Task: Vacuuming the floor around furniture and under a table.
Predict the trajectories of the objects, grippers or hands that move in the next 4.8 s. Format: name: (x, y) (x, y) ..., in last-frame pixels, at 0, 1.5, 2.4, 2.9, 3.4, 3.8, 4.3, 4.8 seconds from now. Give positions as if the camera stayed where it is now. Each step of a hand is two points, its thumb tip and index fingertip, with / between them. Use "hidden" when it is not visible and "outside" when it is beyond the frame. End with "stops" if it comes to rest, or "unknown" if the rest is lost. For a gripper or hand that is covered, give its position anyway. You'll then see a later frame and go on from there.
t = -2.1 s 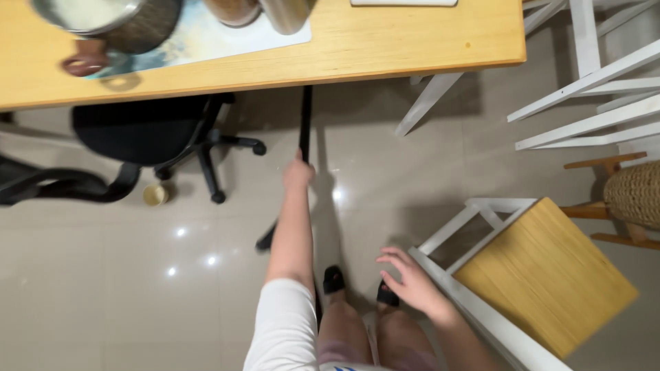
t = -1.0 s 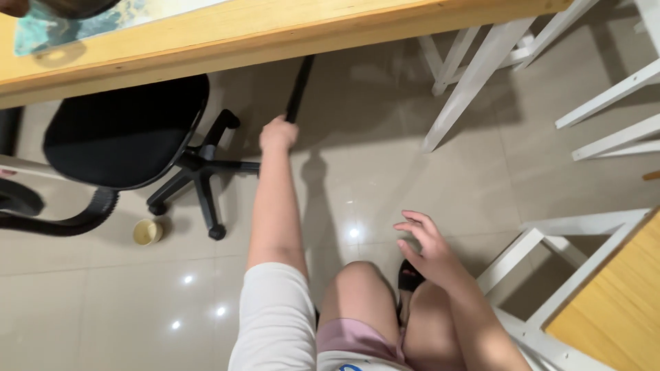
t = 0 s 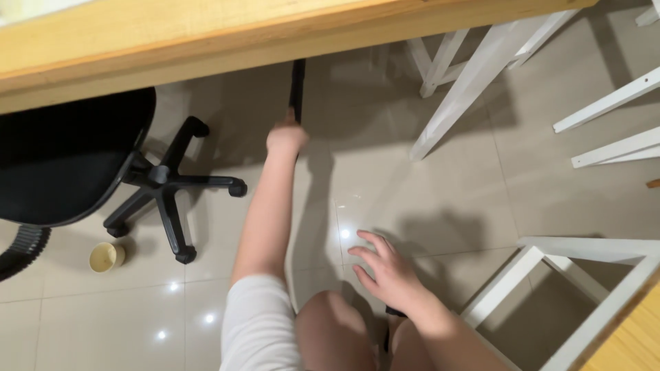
black vacuum wand with hose: (297, 91) outside outside outside outside outside outside outside
black office chair: (67, 165) (67, 165) (67, 165) (67, 165) (67, 165) (45, 171) (155, 194) (289, 316)
left hand: (301, 134)/(288, 107) outside outside outside outside unknown
right hand: (356, 270)/(353, 255) (407, 321)/(404, 289) (228, 356)/(203, 286) outside outside outside outside outside

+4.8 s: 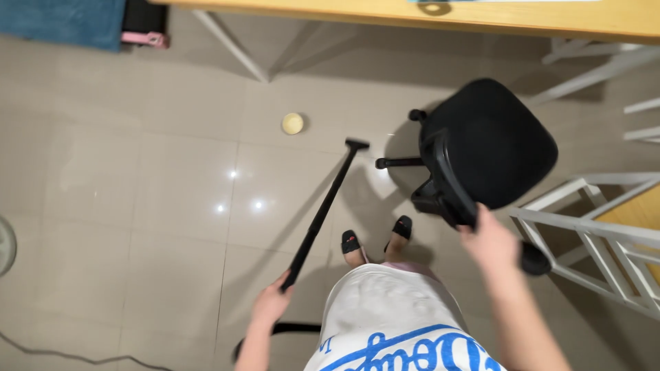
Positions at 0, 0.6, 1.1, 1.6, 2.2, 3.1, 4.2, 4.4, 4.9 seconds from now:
black vacuum wand with hose: (321, 214) (388, 128) (416, 69) (394, 140) (428, 96) (424, 147) (318, 179) (306, 197) (303, 231)
black office chair: (476, 160) (529, 171) (564, 144) (570, 136) (570, 138) (564, 139) (429, 105) (401, 89) (344, 58)
left hand: (292, 288)/(286, 269) (375, 196)/(364, 181) (415, 96)/(405, 82) (359, 205)/(356, 185) (401, 162)/(396, 143) (363, 196)/(371, 174) (306, 256)/(293, 239) (295, 277)/(282, 260) (272, 318)/(265, 294)
right hand: (463, 228)/(481, 206) (496, 202)/(508, 196) (553, 185)/(566, 179) (556, 175)/(570, 162) (559, 172)/(572, 163) (611, 210)/(619, 211) (468, 164)/(474, 157) (428, 126)/(432, 119) (337, 67)/(337, 54)

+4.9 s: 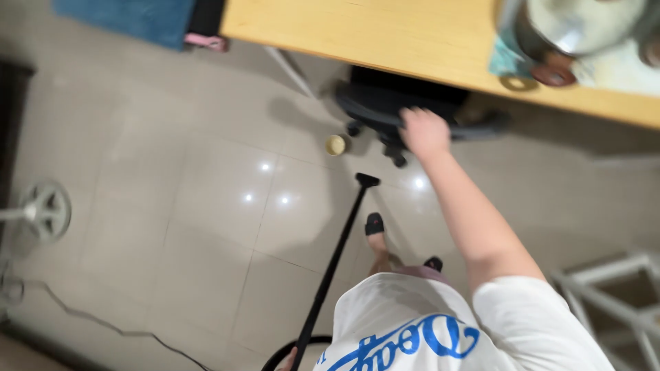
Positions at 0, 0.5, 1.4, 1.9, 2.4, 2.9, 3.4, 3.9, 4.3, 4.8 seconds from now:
black vacuum wand with hose: (332, 268) (433, 228) (541, 252) (518, 273) (508, 222) (427, 263) (419, 257) (424, 251) (435, 221) (459, 272)
black office chair: (404, 103) (390, 104) stops
white chair with wooden seat: (614, 304) (614, 304) (614, 304) outside outside outside outside outside outside outside
left hand: (291, 355)/(287, 327) (368, 285)/(372, 262) (465, 291)/(477, 271) (461, 335)/(453, 307) (479, 303)/(464, 278) (397, 350)/(384, 325) (396, 343)/(379, 324) (413, 346)/(402, 345) (426, 311)/(406, 296) outside/(444, 351)
right hand: (401, 131)/(404, 118) (579, 256)/(588, 248) outside outside outside outside outside (654, 208)/outside (638, 160)/(643, 140) (642, 160)/(650, 121)

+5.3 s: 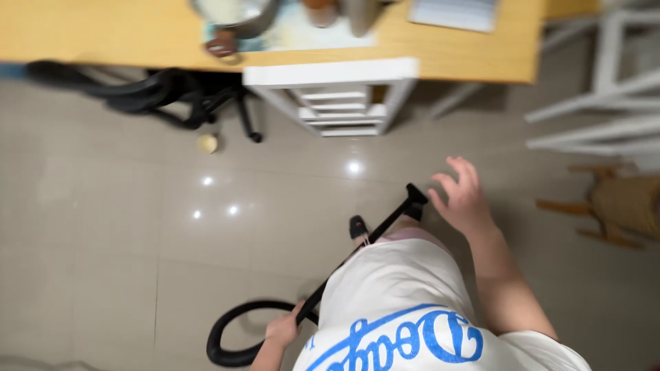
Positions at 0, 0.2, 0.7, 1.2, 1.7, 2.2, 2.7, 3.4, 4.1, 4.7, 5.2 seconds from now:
black vacuum wand with hose: (359, 250) (388, 226) (492, 139) (497, 126) (525, 116) (517, 136) (502, 135) (545, 109) (481, 142) (475, 221) (473, 217)
left hand: (297, 327)/(300, 298) (332, 292)/(333, 267) (453, 205)/(449, 181) (455, 192)/(453, 170) (476, 190)/(473, 166) (480, 207)/(473, 184) (444, 190)/(446, 168) (480, 160)/(485, 145) (418, 200)/(426, 176) (409, 292)/(420, 262) (412, 269)/(416, 242)
right hand: (430, 192)/(434, 178) (506, 213)/(514, 200) (651, 211)/outside outside outside outside outside (644, 167)/(647, 161) (657, 199)/outside outside (636, 270)/(640, 259)

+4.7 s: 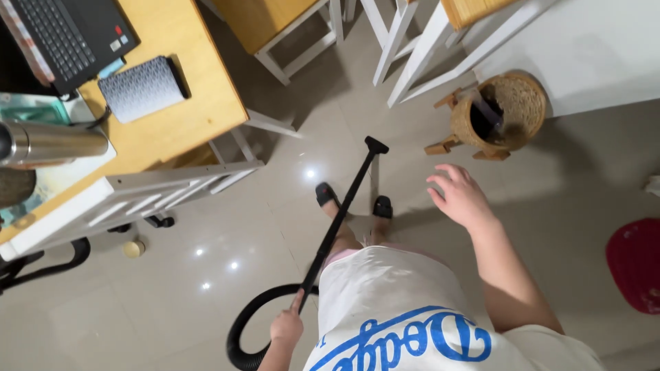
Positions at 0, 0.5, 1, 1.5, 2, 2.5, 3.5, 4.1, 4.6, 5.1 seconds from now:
black vacuum wand with hose: (337, 222) (328, 222) (309, 231) (307, 169) (292, 164) (302, 184) (296, 264) (275, 304) (278, 291) (316, 227)
white chair with wooden seat: (278, 21) (278, 21) (278, 21) (278, 21) outside outside (340, 77) (357, 127) (404, 188) (459, 240)
left hand: (295, 321)/(299, 287) (293, 297)/(289, 271) (296, 311)/(284, 285) (290, 241)/(286, 217) (302, 239)/(279, 221) (306, 263)/(284, 244) (293, 342)/(280, 320) outside/(255, 359) (261, 360)/(251, 336) (300, 296)/(289, 276)
right hand: (431, 192)/(432, 181) (415, 234)/(415, 222) (379, 167)/(382, 144) outside outside outside (367, 110)/(383, 92) (370, 193)/(388, 178) (467, 266)/(482, 252) (480, 356)/(505, 349)

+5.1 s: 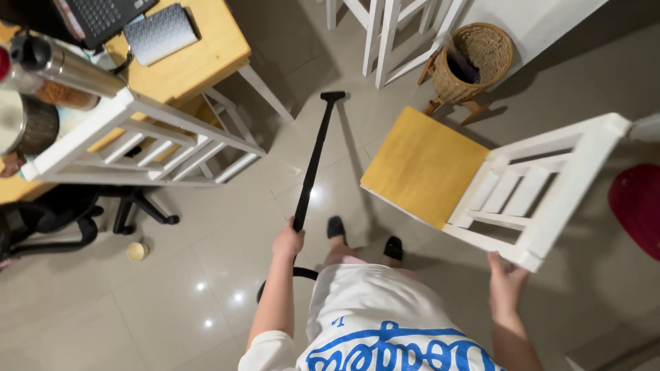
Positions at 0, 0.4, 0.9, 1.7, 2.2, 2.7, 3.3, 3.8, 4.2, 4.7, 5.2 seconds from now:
black vacuum wand with hose: (313, 163) (307, 147) (290, 154) (286, 103) (282, 86) (281, 80) (288, 74) (281, 35) (297, 30) (287, 17) (279, 30)
left hand: (303, 231)/(291, 216) (279, 215)/(279, 190) (245, 214)/(249, 195) (306, 161)/(292, 156) (302, 145)/(289, 142) (322, 129)/(307, 127) (325, 124)/(307, 117) (321, 85)/(304, 82) (321, 86)/(307, 86) (300, 72)/(290, 68) (303, 87)/(292, 83)
right hand: (487, 255)/(511, 247) (376, 203)/(388, 183) (371, 127)/(380, 111) outside outside outside (321, 1)/(314, 1) outside (346, 1)/outside (347, 3)/(343, 3) (342, 14)/(340, 13)

